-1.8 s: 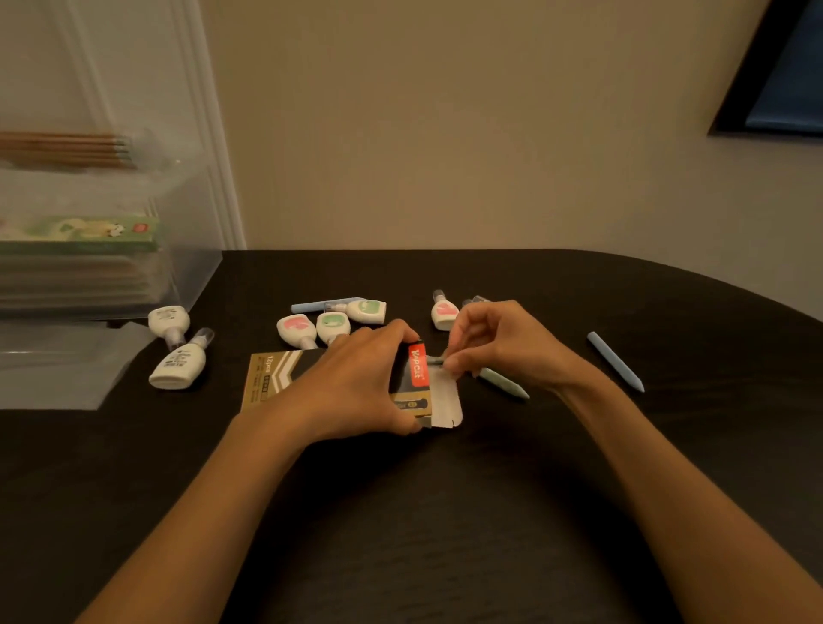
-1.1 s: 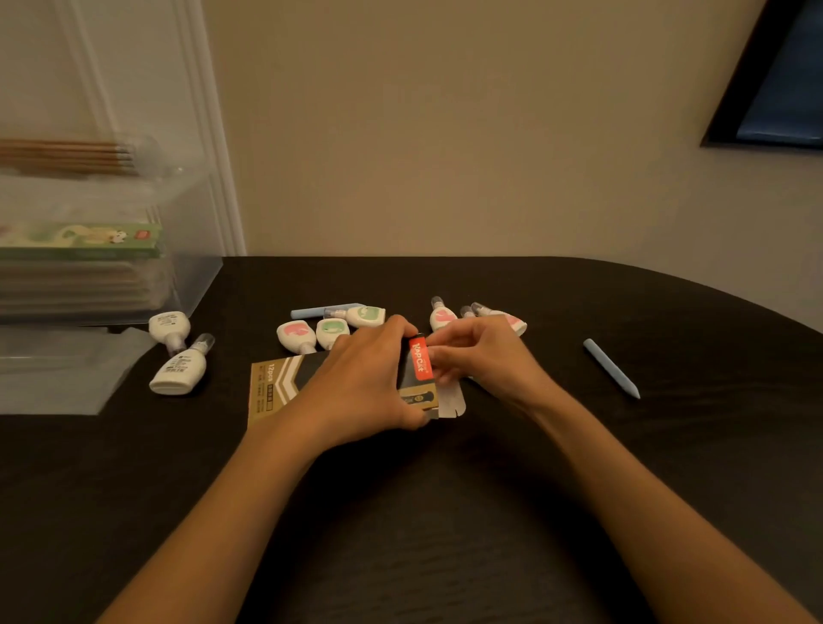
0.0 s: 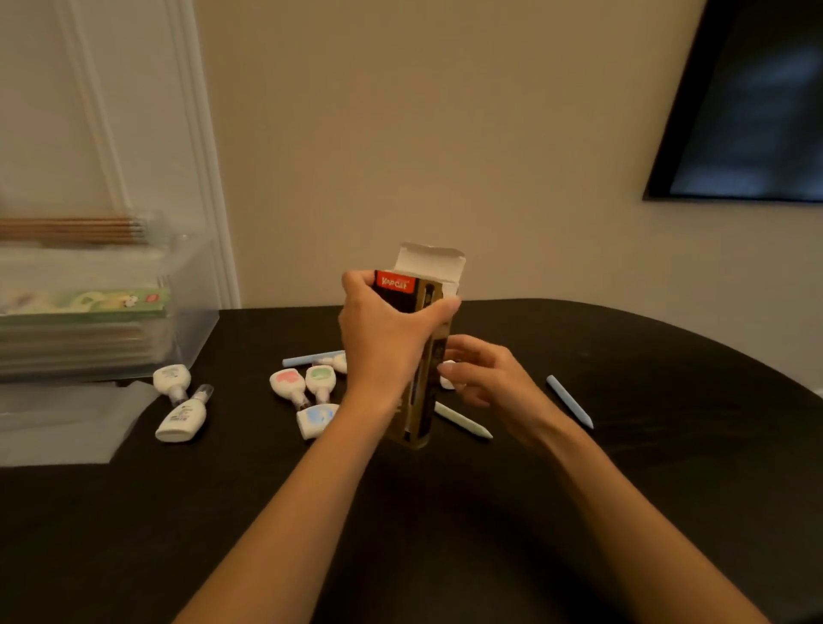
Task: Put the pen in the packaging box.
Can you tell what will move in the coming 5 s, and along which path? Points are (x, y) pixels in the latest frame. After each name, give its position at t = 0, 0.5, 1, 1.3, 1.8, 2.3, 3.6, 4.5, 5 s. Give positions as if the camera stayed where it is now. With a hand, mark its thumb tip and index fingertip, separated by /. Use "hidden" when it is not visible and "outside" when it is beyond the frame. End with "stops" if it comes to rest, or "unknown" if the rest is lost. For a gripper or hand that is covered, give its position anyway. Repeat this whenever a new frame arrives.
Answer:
black and gold pen box: (411, 358) (419, 392) (428, 393) (426, 391) (427, 395) (409, 317) (123, 246) (122, 265) (115, 265)
left hand: (457, 298)/(391, 270) (422, 336)/(397, 320) (435, 338)/(419, 314) (435, 339)/(417, 312) (438, 350)/(411, 314) (388, 330)/(372, 300) (59, 222)/(77, 233) (90, 268)/(104, 280) (118, 369)/(152, 349)
right hand: (432, 363)/(421, 344) (460, 322)/(431, 333) (458, 305)/(435, 291) (446, 305)/(435, 302) (454, 327)/(433, 323) (455, 272)/(451, 252) (142, 226)/(168, 222) (194, 262)/(187, 247) (225, 367)/(228, 330)

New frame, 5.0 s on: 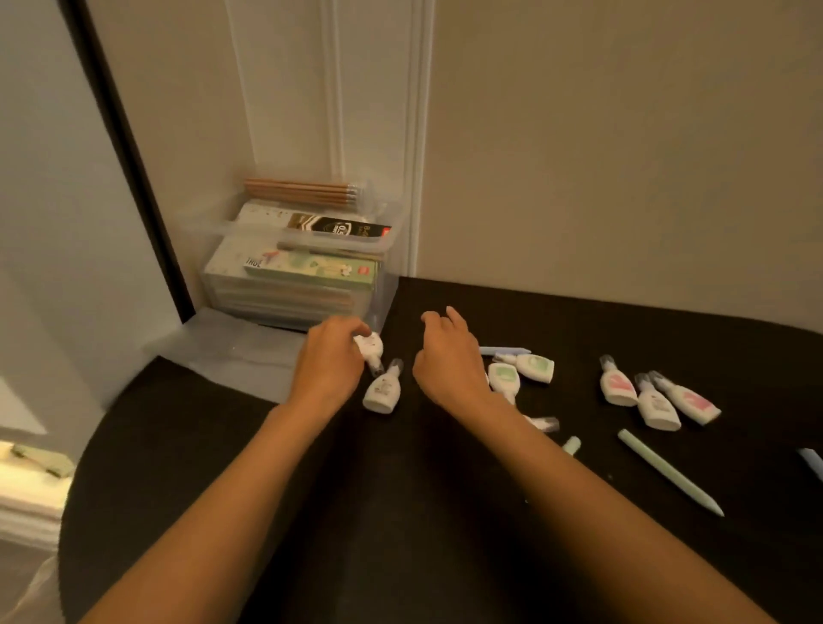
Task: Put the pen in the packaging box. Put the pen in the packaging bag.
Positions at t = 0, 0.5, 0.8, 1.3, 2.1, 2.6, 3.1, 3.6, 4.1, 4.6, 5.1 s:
small clear plastic pen case: (267, 347) (267, 347) (268, 341) (497, 376) (629, 423) (629, 422) (627, 437) (621, 426) (606, 439) (555, 425) (535, 439)
left hand: (340, 337)/(364, 322) (302, 360)/(318, 320) (317, 349)/(328, 334) (516, 398)/(507, 328) (573, 393)/(588, 381) (614, 420)/(611, 392) (659, 446)/(639, 366) (642, 435)/(610, 366) (631, 429)/(604, 368) (520, 356)/(503, 346) (569, 397)/(522, 355)
right hand: (422, 351)/(425, 313) (383, 376)/(390, 336) (392, 368)/(390, 341) (518, 369)/(497, 372) (652, 399)/(641, 380) (641, 415)/(624, 397) (614, 420)/(590, 416) (623, 423)/(592, 412) (588, 424)/(562, 423) (556, 445)/(563, 425) (586, 454)/(556, 423)

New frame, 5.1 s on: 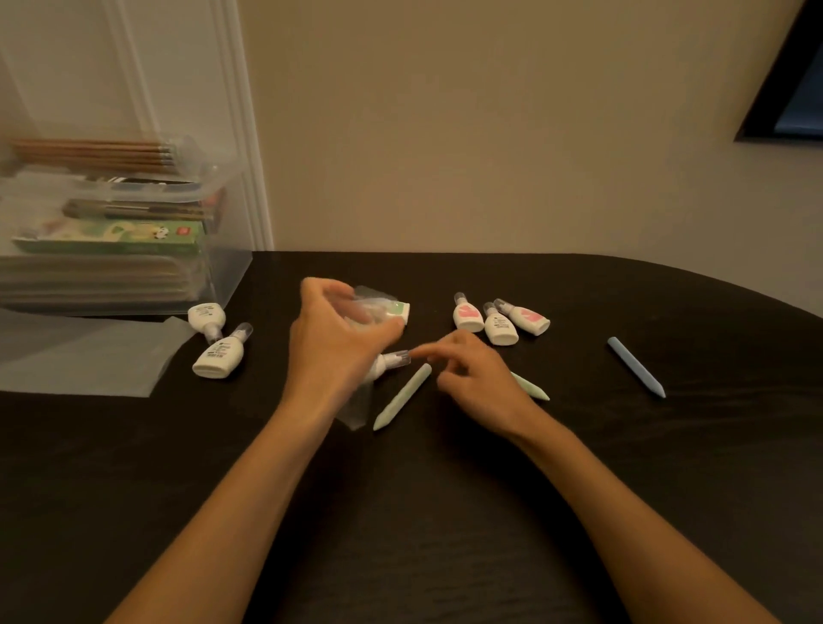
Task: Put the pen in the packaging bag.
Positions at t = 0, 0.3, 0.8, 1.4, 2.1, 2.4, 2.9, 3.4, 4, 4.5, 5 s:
small clear plastic pen case: (363, 354) (349, 362) (329, 366) (343, 375) (354, 376) (350, 376) (391, 388) (394, 386) (384, 385) (410, 397) (407, 396)
pale green pen: (403, 396) (407, 398) (443, 348) (446, 349) (429, 355) (403, 376) (441, 401) (446, 395) (438, 386) (469, 405) (466, 406)
pale green pen: (526, 385) (526, 385) (526, 385) (526, 385) (512, 377) (508, 375) (502, 371) (502, 341) (452, 381) (484, 399) (481, 400)
light blue pen: (637, 367) (637, 367) (637, 367) (637, 367) (637, 367) (637, 367) (637, 367) (637, 367) (637, 367) (597, 367) (552, 367)
left hand: (400, 314)/(350, 281) (412, 355)/(391, 304) (390, 351)/(355, 308) (410, 375)/(388, 326) (417, 373)/(399, 323) (414, 371)/(393, 327) (453, 397)/(438, 345) (457, 393)/(439, 340) (449, 382)/(422, 340) (470, 400)/(451, 354) (469, 402)/(449, 351)
right hand: (433, 372)/(402, 349) (422, 388)/(424, 379) (475, 332)/(466, 327) (475, 319)/(463, 308) (449, 333)/(448, 319) (431, 373)/(413, 367) (482, 369)/(491, 379) (501, 324)/(524, 306) (454, 376)/(431, 376) (601, 358)/(615, 328) (548, 359)/(557, 361)

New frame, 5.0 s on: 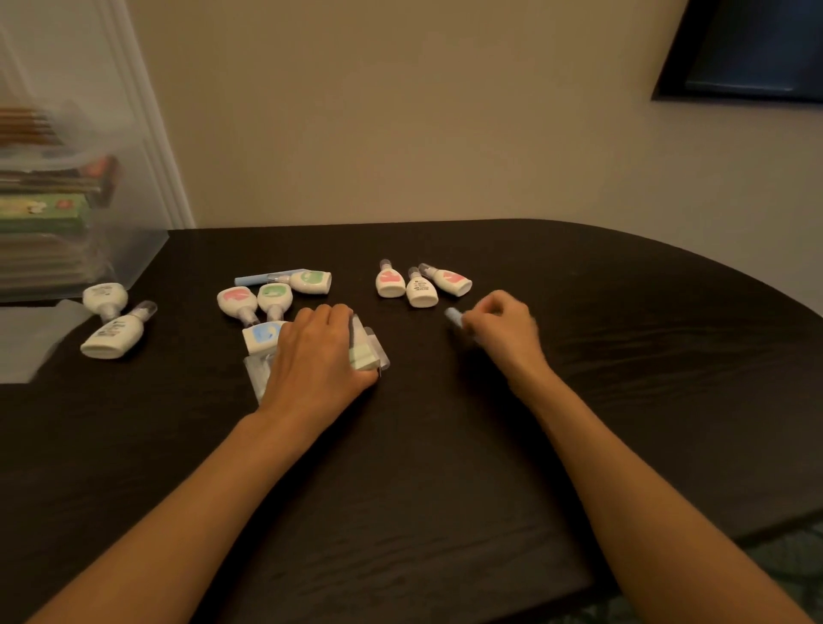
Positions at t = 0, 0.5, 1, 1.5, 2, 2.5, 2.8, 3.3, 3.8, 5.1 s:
small clear plastic pen case: (315, 360) (304, 355) (278, 356) (270, 351) (267, 350) (209, 316) (215, 313) (209, 309) (296, 327) (339, 313)
pale green pen: (365, 363) (357, 355) (332, 353) (323, 349) (324, 345) hidden hidden hidden (347, 322) (356, 293)
pale green pen: (361, 351) (353, 343) (329, 343) (320, 338) (322, 335) hidden hidden hidden (343, 314) (346, 290)
light blue pen: (460, 322) (394, 310) (358, 296) (355, 299) (302, 323) hidden hidden hidden (327, 299) (326, 276)
light blue pen: (270, 278) (270, 278) (270, 278) (270, 278) (270, 278) (270, 278) (275, 279) (284, 257) (372, 263) (324, 270)
left hand: (379, 362)/(358, 313) (372, 351)/(347, 306) (345, 354)/(317, 308) (338, 348)/(309, 306) (339, 340)/(313, 299) (264, 296)/(230, 264) (263, 291)/(231, 263) (258, 287)/(228, 260) (359, 316)/(333, 272) (386, 272)/(321, 216)
right hand: (459, 316)/(467, 316) (399, 311)/(389, 290) (359, 297)/(381, 252) (370, 290)/(388, 258) (331, 317)/(305, 313) (319, 261)/(306, 256) (282, 267)/(295, 270) (289, 260)/(299, 269) (360, 261)/(357, 260) (398, 312)/(368, 284)

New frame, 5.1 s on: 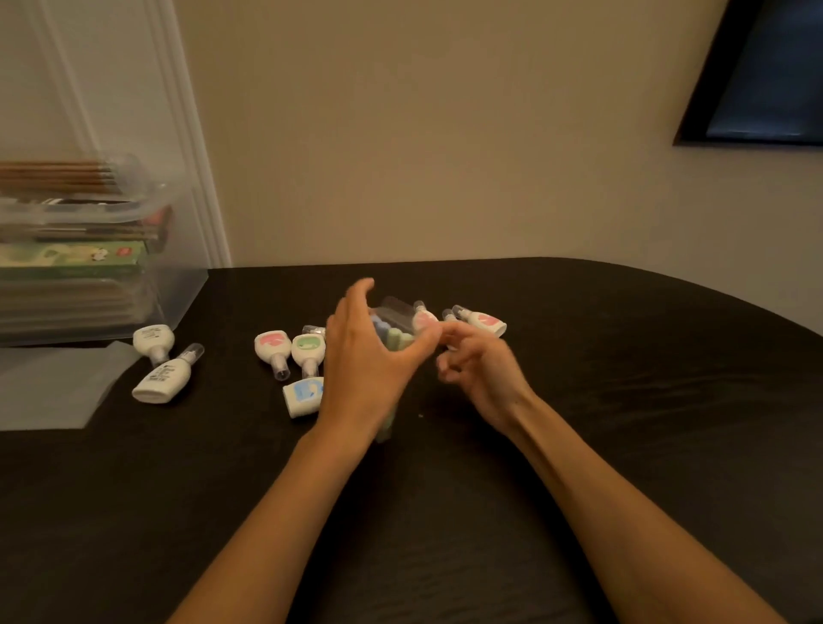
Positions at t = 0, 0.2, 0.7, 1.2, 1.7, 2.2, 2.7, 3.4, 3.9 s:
small clear plastic pen case: (388, 363) (389, 363) (419, 360) (428, 362) (426, 363) (426, 364) (420, 349) (243, 160) (4, 183)
pale green pen: (405, 344) (414, 347) (437, 356) (448, 362) (446, 362) (448, 368) (432, 363) (208, 123) outside
pale green pen: (395, 340) (404, 345) (425, 358) (436, 362) (435, 362) (437, 368) (424, 357) (208, 115) outside
light blue pen: (383, 331) (392, 340) (414, 363) (424, 362) (422, 362) (424, 366) (417, 343) (207, 107) outside
light blue pen: (375, 320) (383, 333) (403, 365) (413, 363) (413, 364) (412, 366) (408, 334) (211, 107) outside
left hand: (436, 324)/(372, 267) (438, 306)/(360, 253) (413, 331)/(398, 309) (419, 331)/(421, 328) (421, 329)/(413, 323) (409, 326)/(410, 318) (383, 323)/(386, 318) (188, 144)/(201, 160) outside
right hand: (444, 360)/(414, 332) (398, 396)/(381, 369) (445, 310)/(421, 310) (446, 313)/(433, 311) (436, 308)/(431, 306) (443, 316)/(436, 303) (456, 298)/(460, 306) (275, 155)/(268, 144) (8, 189)/(23, 161)

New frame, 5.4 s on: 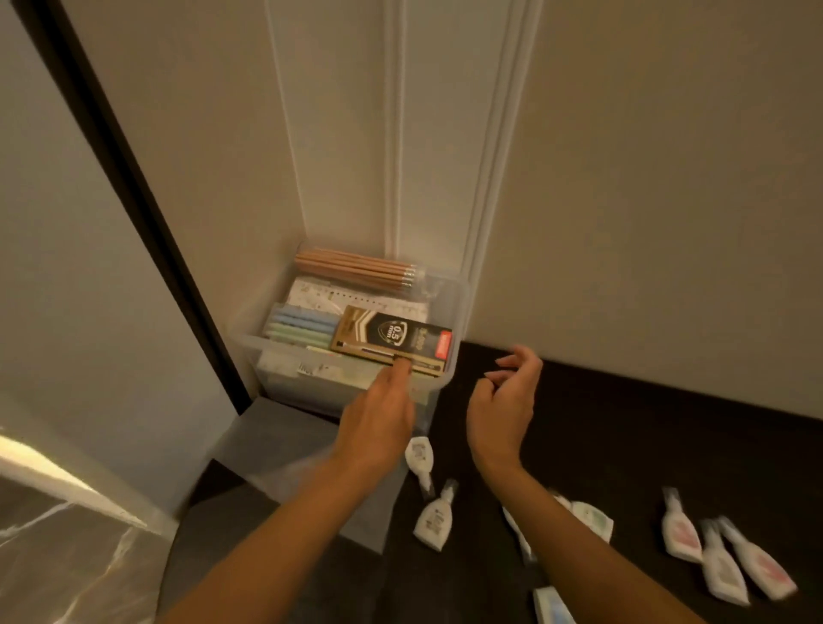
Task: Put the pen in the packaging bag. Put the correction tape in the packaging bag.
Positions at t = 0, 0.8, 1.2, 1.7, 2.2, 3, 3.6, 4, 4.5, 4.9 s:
frosted plastic bag: (302, 466) (313, 469) (364, 485) (420, 510) (425, 511) (482, 581) (521, 593) (550, 619) (551, 600) (562, 582)
white correction bottle, green label: (420, 459) (450, 476) (526, 498) (562, 521) (582, 530) (634, 584) outside outside outside (558, 581)
white correction bottle, black text: (435, 522) (455, 549) hidden hidden hidden (646, 599) stops
white correction bottle, pink label: (522, 514) (522, 514) (558, 505) (597, 524) (602, 537) (611, 561) stops
white correction bottle, green label: (559, 544) (559, 544) (599, 546) (642, 549) hidden hidden (669, 609) stops
white correction bottle, green label: (590, 521) (590, 521) (630, 539) (670, 540) stops
white correction bottle, blue label: (553, 607) (553, 607) outside outside outside stops
left hand: (405, 384)/(410, 351) (411, 489)/(400, 480) (463, 504)/(456, 493) (542, 549)/(515, 501) (512, 541)/(505, 533) (567, 608)/outside (585, 606)/outside (618, 623)/outside outside (564, 585)/(557, 567)
right hand: (488, 376)/(505, 341) (457, 511)/(449, 465) (552, 545)/(533, 498) (605, 559)/(592, 534) (613, 549)/(607, 539) (682, 597)/outside outside outside outside outside

